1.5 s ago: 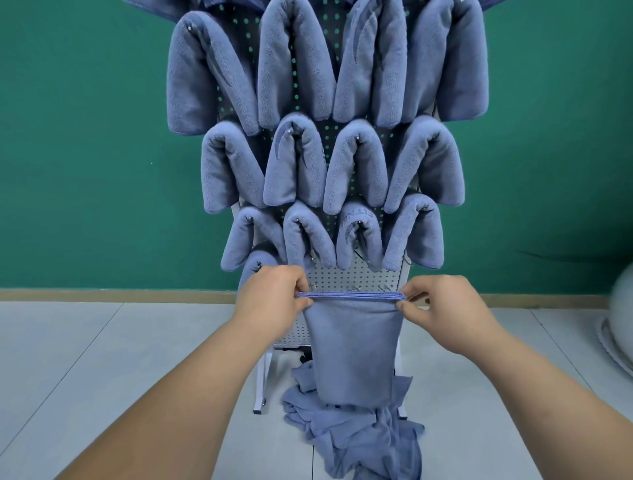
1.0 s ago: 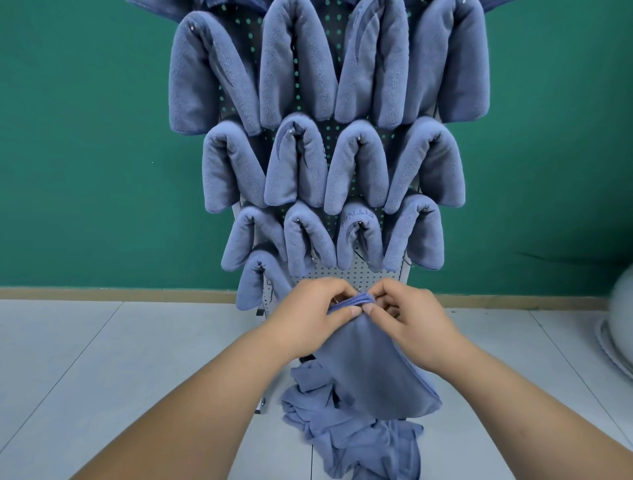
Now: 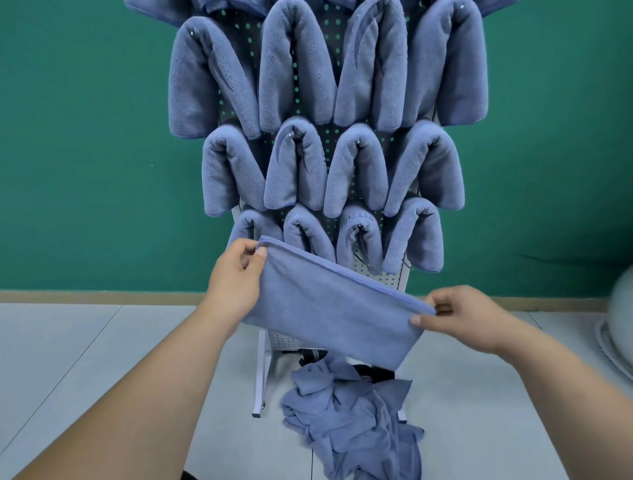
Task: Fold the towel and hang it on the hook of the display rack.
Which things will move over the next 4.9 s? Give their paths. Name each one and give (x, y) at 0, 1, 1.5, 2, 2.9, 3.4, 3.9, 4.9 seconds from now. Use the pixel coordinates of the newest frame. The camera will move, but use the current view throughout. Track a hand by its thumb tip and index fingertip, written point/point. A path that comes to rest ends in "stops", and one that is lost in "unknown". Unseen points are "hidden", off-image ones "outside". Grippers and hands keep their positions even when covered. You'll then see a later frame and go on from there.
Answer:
blue towel: (336, 302) (365, 311) (365, 289) (363, 298) (340, 305) (314, 269) (312, 266) (310, 272)
left hand: (262, 247)/(267, 251) (302, 293)/(301, 277) (292, 271)/(290, 279) (292, 281)/(278, 293) (334, 321)/(341, 303) (296, 293)/(305, 262) (291, 274)/(296, 255) (301, 286)/(298, 291)
right hand: (411, 321)/(430, 326) (427, 300)/(428, 280) (437, 281)/(437, 288) (426, 288)/(437, 291) (345, 306)/(340, 298) (328, 272)/(322, 261) (331, 266)/(325, 254) (324, 282)/(320, 276)

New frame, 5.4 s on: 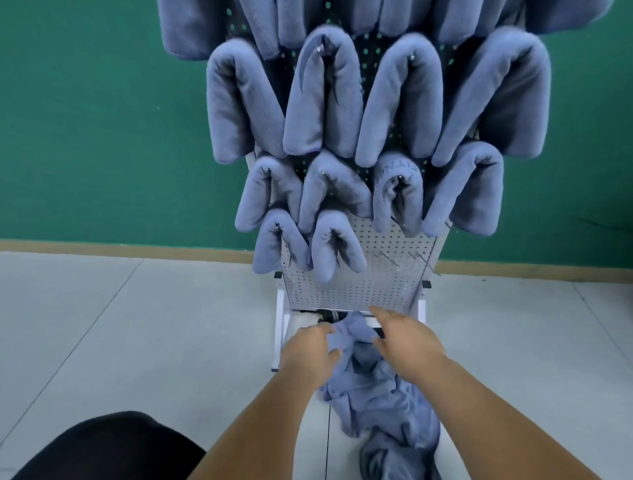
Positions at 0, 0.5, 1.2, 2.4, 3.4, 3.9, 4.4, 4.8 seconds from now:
blue towel with Yoga Fitness logo: (396, 445) outside outside (401, 366) (387, 371) (395, 368) (388, 342) (391, 297)
left hand: (336, 347)/(333, 331) outside/(368, 451) (376, 440)/(374, 437) (371, 303)/(364, 295) (363, 256)/(372, 231) (380, 262)/(368, 265) (364, 246)/(360, 251) (270, 219)/(269, 228)
right hand: (378, 334)/(372, 303) (412, 447)/(401, 418) (390, 475)/(399, 458) (450, 262)/(451, 267) (398, 279)/(393, 278) (415, 258)/(410, 258) (439, 279)/(437, 276) (504, 284)/(496, 284)

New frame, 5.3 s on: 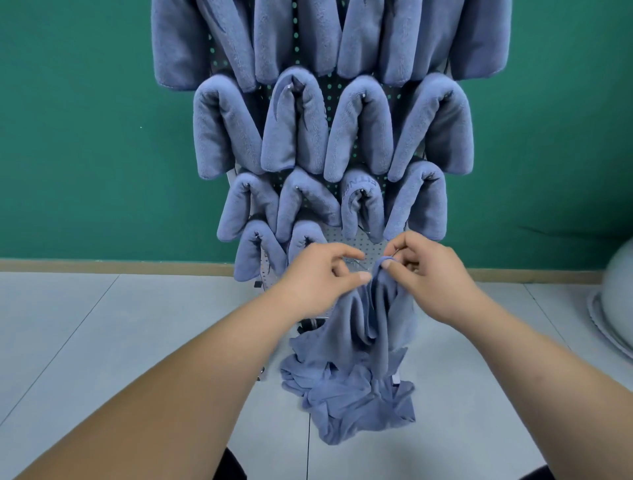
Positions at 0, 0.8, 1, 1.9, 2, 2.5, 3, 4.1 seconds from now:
blue towel with Yoga Fitness logo: (366, 319) (351, 286) (347, 284) (362, 327) (361, 327) (365, 335) (367, 342) (348, 287)
left hand: (366, 275)/(362, 260) (272, 225)/(276, 231) (256, 229)/(262, 237) (359, 268)/(360, 252) (363, 266)/(363, 252) (360, 273)/(362, 259) (369, 286)/(362, 280) (260, 244)/(256, 241)
right hand: (385, 264)/(388, 262) (430, 289)/(426, 287) (442, 278)/(443, 282) (375, 272)/(376, 272) (375, 271)/(381, 269) (374, 278)/(380, 285) (373, 286)/(379, 291) (454, 254)/(457, 256)

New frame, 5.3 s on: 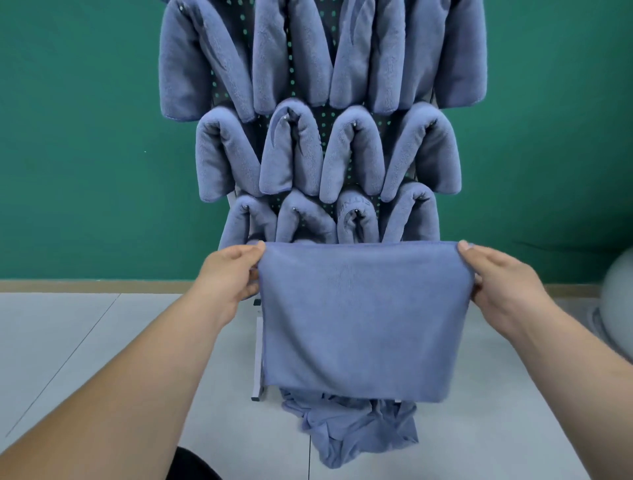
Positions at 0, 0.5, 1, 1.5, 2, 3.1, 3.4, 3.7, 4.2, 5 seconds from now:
blue towel with Yoga Fitness logo: (362, 319) (360, 325) (363, 357) (361, 334) (351, 318) (362, 351) (342, 346) (346, 308) (355, 279) (369, 305)
left hand: (266, 245)/(269, 253) (353, 286)/(351, 287) (358, 294)/(360, 294) (329, 302)/(335, 288) (324, 287)/(321, 287) (361, 297)/(356, 295) (364, 283)/(365, 278) (309, 245)/(311, 239) (275, 236)/(275, 247) (306, 276)/(303, 263)
right hand: (457, 244)/(453, 253) (375, 283)/(373, 281) (369, 292)/(364, 291) (380, 283)/(377, 280) (404, 297)/(404, 297) (364, 296)/(366, 296) (363, 339)/(355, 313) (395, 350)/(408, 340) (434, 269)/(438, 279) (428, 293)/(429, 272)

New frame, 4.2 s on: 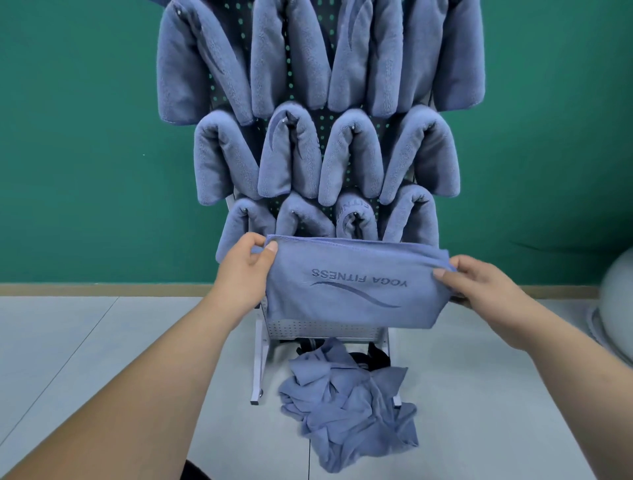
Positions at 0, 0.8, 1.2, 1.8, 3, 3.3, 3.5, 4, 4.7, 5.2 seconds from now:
blue towel with Yoga Fitness logo: (354, 282) (370, 309) (366, 293) (368, 301) (362, 259) (374, 249) (361, 246) (362, 253) (357, 265) (356, 262)
left hand: (274, 239)/(273, 250) (305, 279)/(302, 266) (296, 279)/(300, 275) (300, 276)/(285, 286) (347, 282)/(350, 259) (354, 274)/(355, 247) (342, 265)/(351, 246) (343, 269)/(352, 253) (343, 301)/(338, 299) (327, 422)/(323, 397)
right hand: (434, 272)/(437, 282) (428, 296)/(428, 275) (435, 288)/(439, 289) (427, 285)/(441, 294) (374, 267)/(373, 255) (394, 257)/(388, 245) (378, 257)/(371, 246) (376, 261)/(368, 255) (369, 294)/(378, 271) (377, 414)/(373, 382)

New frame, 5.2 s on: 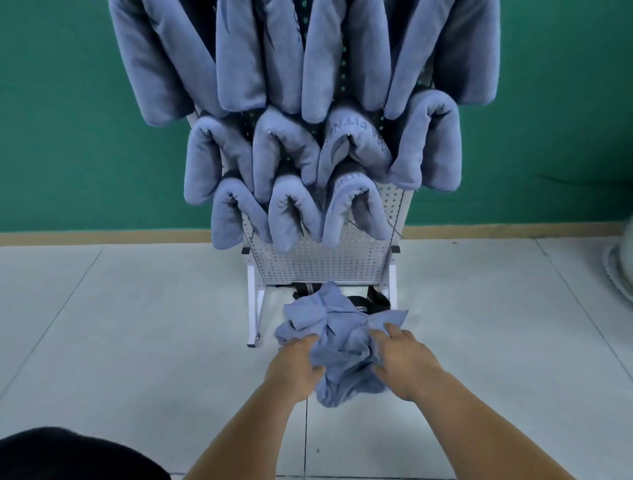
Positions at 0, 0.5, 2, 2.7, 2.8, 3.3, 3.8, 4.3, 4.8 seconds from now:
blue towel: (321, 315) (324, 313) (330, 322) (358, 302) (355, 303) (342, 274) (357, 305) (356, 281) (362, 308)
left hand: (322, 366)/(319, 342) (316, 353)/(316, 317) (355, 227)/(345, 230) (344, 240)/(333, 236) (338, 231)/(328, 229) (265, 211)/(251, 215) (359, 244)/(356, 241) (319, 212)/(309, 218) (356, 241)/(349, 248)
right hand: (375, 359)/(371, 327) (357, 369)/(352, 342) (353, 253)/(361, 242) (373, 239)/(375, 239) (371, 240)/(377, 242) (407, 250)/(411, 251) (366, 239)/(363, 242) (423, 242)/(412, 242) (382, 248)/(374, 247)

